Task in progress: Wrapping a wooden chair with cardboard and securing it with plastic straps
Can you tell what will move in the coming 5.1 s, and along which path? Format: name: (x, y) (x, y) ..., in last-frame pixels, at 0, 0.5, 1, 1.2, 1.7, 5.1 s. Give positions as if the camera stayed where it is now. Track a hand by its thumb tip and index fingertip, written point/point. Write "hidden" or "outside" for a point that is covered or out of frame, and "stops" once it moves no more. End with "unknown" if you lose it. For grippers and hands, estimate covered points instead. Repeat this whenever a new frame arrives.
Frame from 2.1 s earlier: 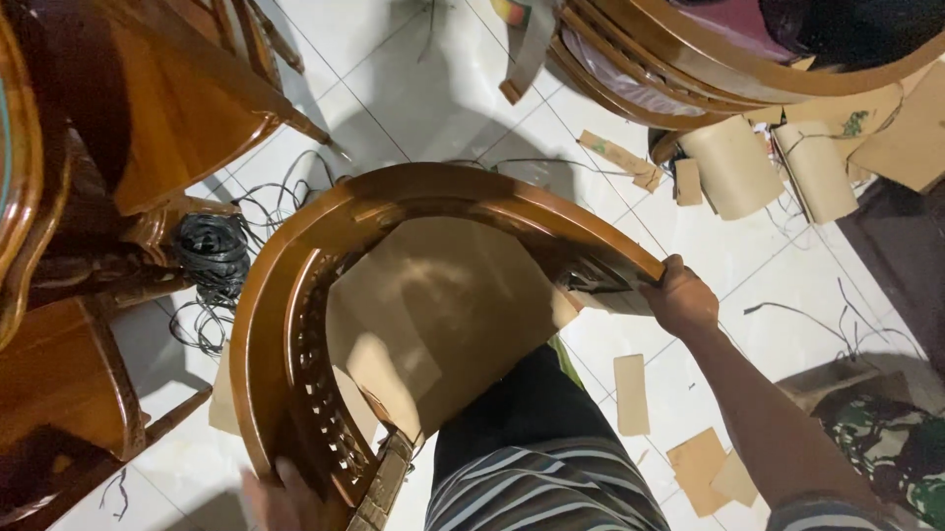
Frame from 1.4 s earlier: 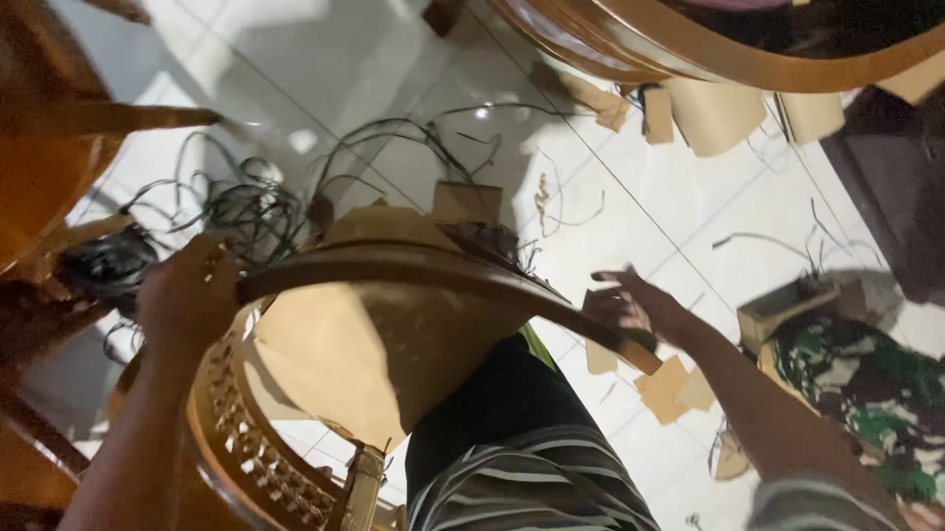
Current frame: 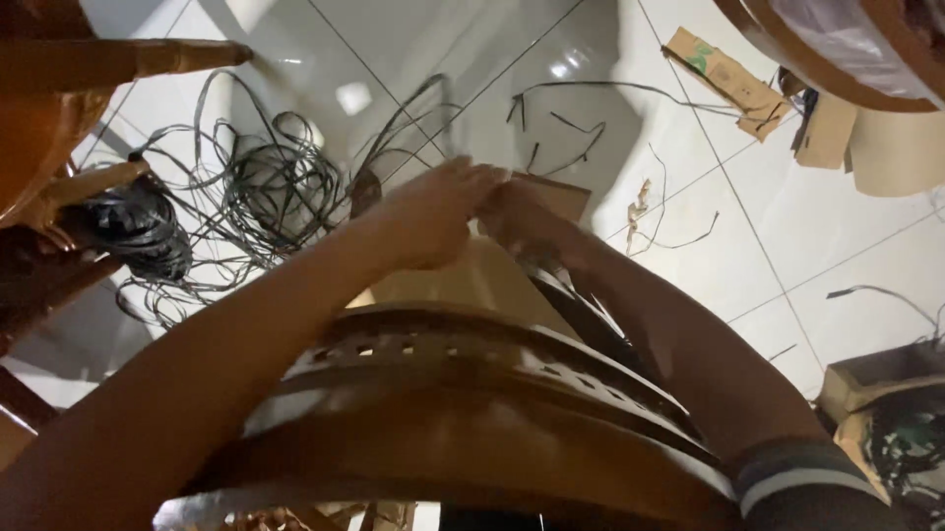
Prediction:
carved wooden armchair padded with cardboard: (450, 376) (450, 376) (450, 376) (450, 376) (450, 376) outside
long black plastic strap: (450, 155) (436, 171) (375, 234) (385, 231) (327, 303) (304, 371)
left hand: (448, 216)/(483, 172) (402, 151)/(391, 163) (312, 241)/(315, 239) (322, 246)/(325, 247) (309, 328)/(319, 340) (371, 334)/(363, 337)
right hand: (495, 236)/(483, 206) (450, 254)/(443, 222) (472, 259)/(463, 238) (483, 261)/(476, 230) (476, 264)/(471, 247) outside

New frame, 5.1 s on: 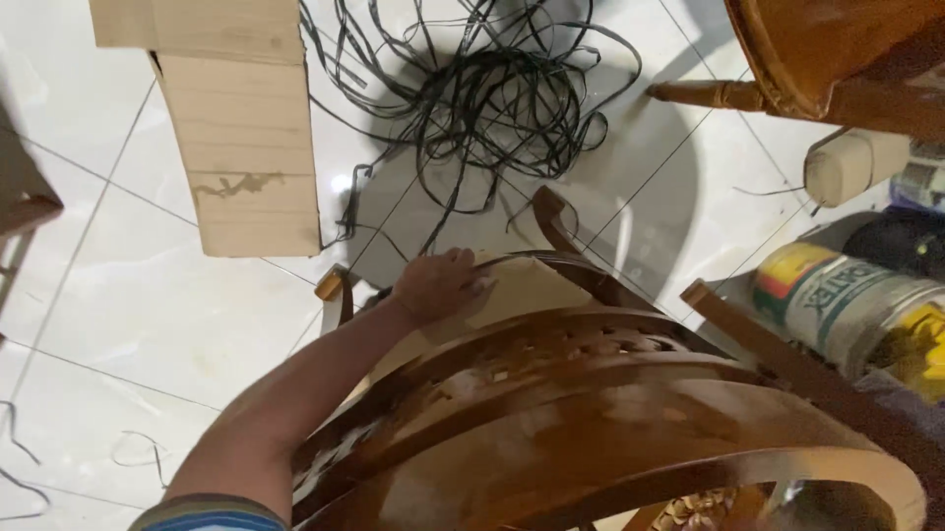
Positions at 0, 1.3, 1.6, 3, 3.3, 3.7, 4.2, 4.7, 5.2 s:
carved wooden armchair padded with cardboard: (546, 376) (546, 358) (567, 347) hidden (612, 252) (672, 310) stops
long black plastic strap: (440, 229) (372, 271) (343, 284) (341, 332) (346, 334) (402, 375) (432, 453) (531, 478) outside
left hand: (482, 280)/(461, 270) (342, 330)/(355, 319) (357, 339)/(357, 329) (354, 352)/(358, 357) (361, 352)/(381, 379) (392, 376)/(399, 418) (410, 406)/(415, 449) (447, 431)/(455, 457) outside
right hand: (733, 449)/(732, 366) (799, 335)/(788, 280) (888, 337)/(884, 271) unknown

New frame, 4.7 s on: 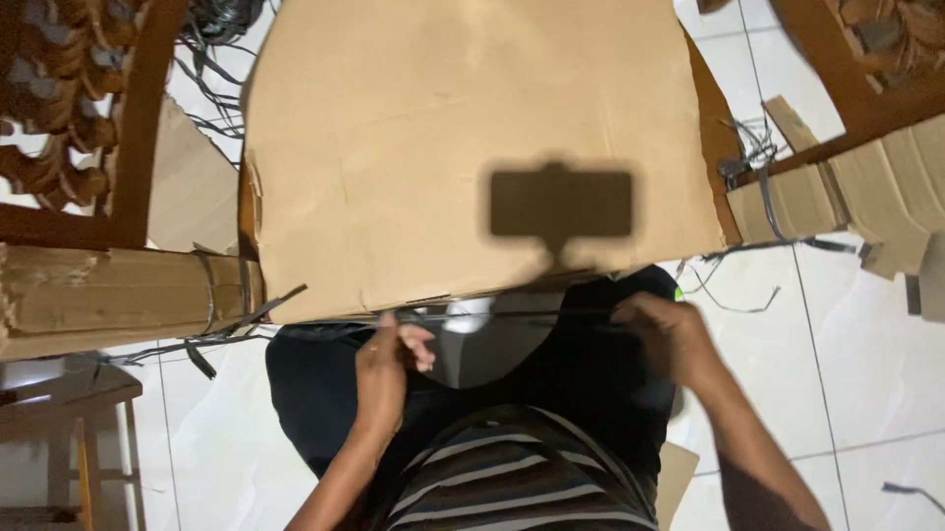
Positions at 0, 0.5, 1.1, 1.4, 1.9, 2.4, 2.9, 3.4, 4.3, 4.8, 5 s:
long black plastic strap: (509, 313) (633, 305) (700, 307) (766, 302) (795, 320) (792, 318) (761, 323) (750, 328) (809, 330) (778, 302) (775, 296)
left hand: (389, 323)/(425, 342) (548, 300)/(551, 290) (577, 299)/(579, 299) (611, 303)/(600, 300) (659, 312)/(653, 310) (683, 313)/(657, 326) (665, 321)/(649, 339) (672, 329)/(655, 330) (801, 317)/(792, 320) (785, 256)/(784, 260) (785, 261)/(785, 270)
right hand: (629, 318)/(615, 315) (700, 302)/(690, 307) (773, 306)/(764, 313) (866, 292)/(855, 307) (922, 310)/(907, 339) (933, 301)/(912, 302) (907, 282)/(890, 282) (865, 275)/(871, 269) (826, 334)/(824, 319) (776, 340)/(769, 322) (764, 329)/(759, 326)

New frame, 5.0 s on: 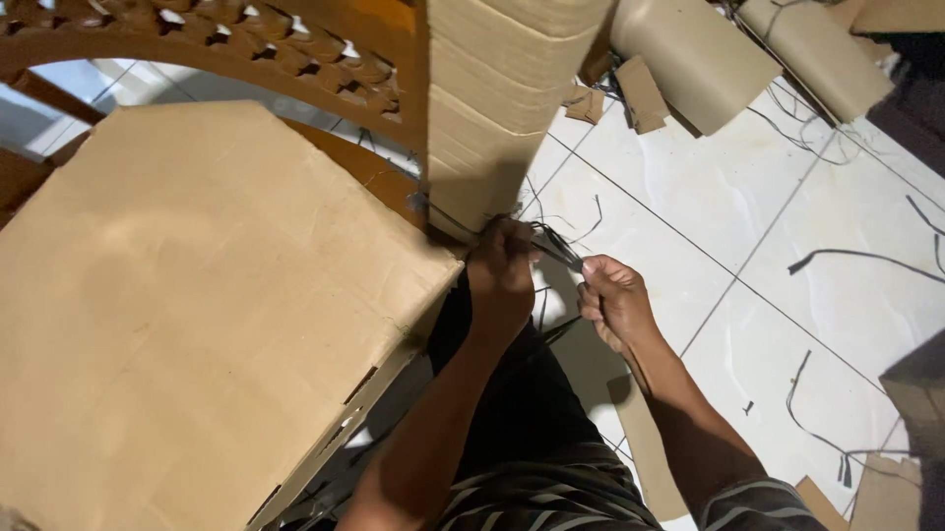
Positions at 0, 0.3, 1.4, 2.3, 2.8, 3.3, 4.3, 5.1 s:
long black plastic strap: (558, 249) (566, 218) (418, 162) (388, 170) (338, 178) (246, 272) (139, 295) (93, 337)
left hand: (521, 237)/(532, 239) (435, 273)/(444, 268) (369, 160)/(386, 171) (320, 168)/(343, 179) (257, 205)/(277, 213) (20, 382)/(43, 386) (16, 420)/(38, 422) (24, 407)/(41, 417)
right hand: (588, 266)/(582, 268) (583, 235)/(573, 237) (541, 142)/(547, 147) (609, 99)/(615, 103) (661, 160)/(655, 146) (485, 281)/(474, 280) (251, 181)/(266, 169) (69, 280)/(9, 247)

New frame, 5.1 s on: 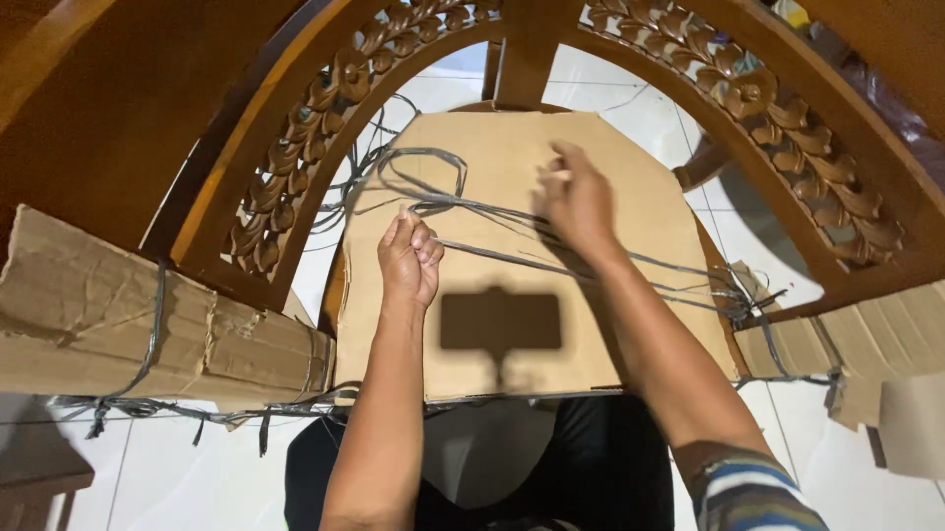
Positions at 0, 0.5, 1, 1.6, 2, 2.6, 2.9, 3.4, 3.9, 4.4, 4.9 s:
long black plastic strap: (480, 214) (530, 229) (495, 199) (555, 226) (527, 246) (481, 221) (476, 230) (451, 253) (424, 256) (493, 250) (496, 244)
left hand: (404, 210)/(410, 224) (419, 216)/(424, 230) (418, 212)/(425, 228) (434, 215)/(433, 221) (434, 209)/(440, 218) (424, 209)/(441, 209) (398, 217)/(405, 205) (357, 219)/(357, 206) (361, 233)/(347, 229) (365, 213)/(371, 213) (467, 398)/(467, 388)
right hand: (540, 186)/(538, 148) (447, 229)/(424, 216) (556, 166)/(559, 161) (447, 203)/(458, 201) (450, 192)/(454, 200) (491, 217)/(488, 233) (494, 236)/(497, 248) (475, 264)/(477, 269) (443, 269)/(434, 272) (418, 247)/(411, 252) (433, 255)/(436, 264)

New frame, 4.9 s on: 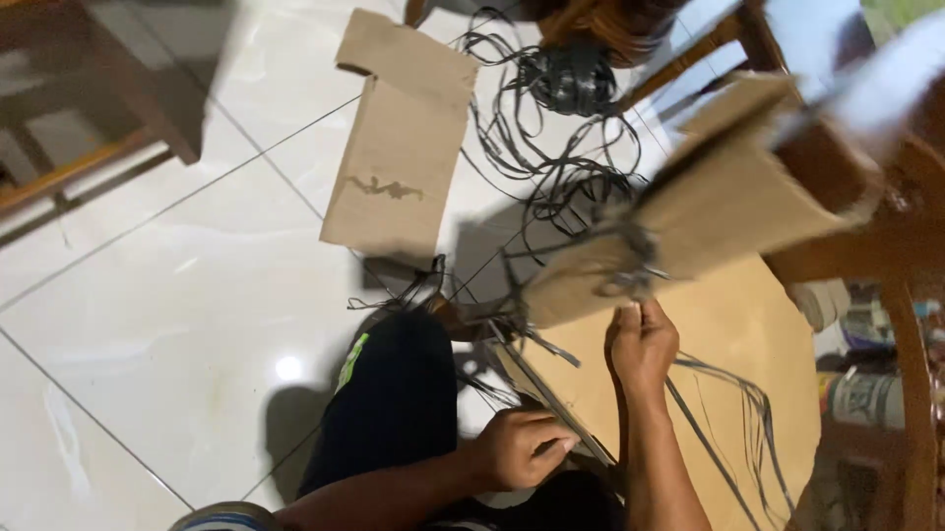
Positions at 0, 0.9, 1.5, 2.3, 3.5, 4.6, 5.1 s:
long black plastic strap: (694, 376) (670, 412) (659, 394) (638, 382) (531, 252) (522, 246) (514, 216)
left hand: (568, 445)/(577, 440) (489, 290)/(502, 311) (568, 267)/(569, 272) (495, 221)/(492, 240) (479, 212)/(486, 216) (467, 202)/(466, 204) (479, 206)/(465, 195)
right hand: (630, 312)/(618, 316) (613, 356)/(614, 372) (616, 342)/(613, 353) (587, 325)/(590, 309) (592, 279)/(590, 298) (600, 324)/(600, 324) (598, 287)/(599, 280)

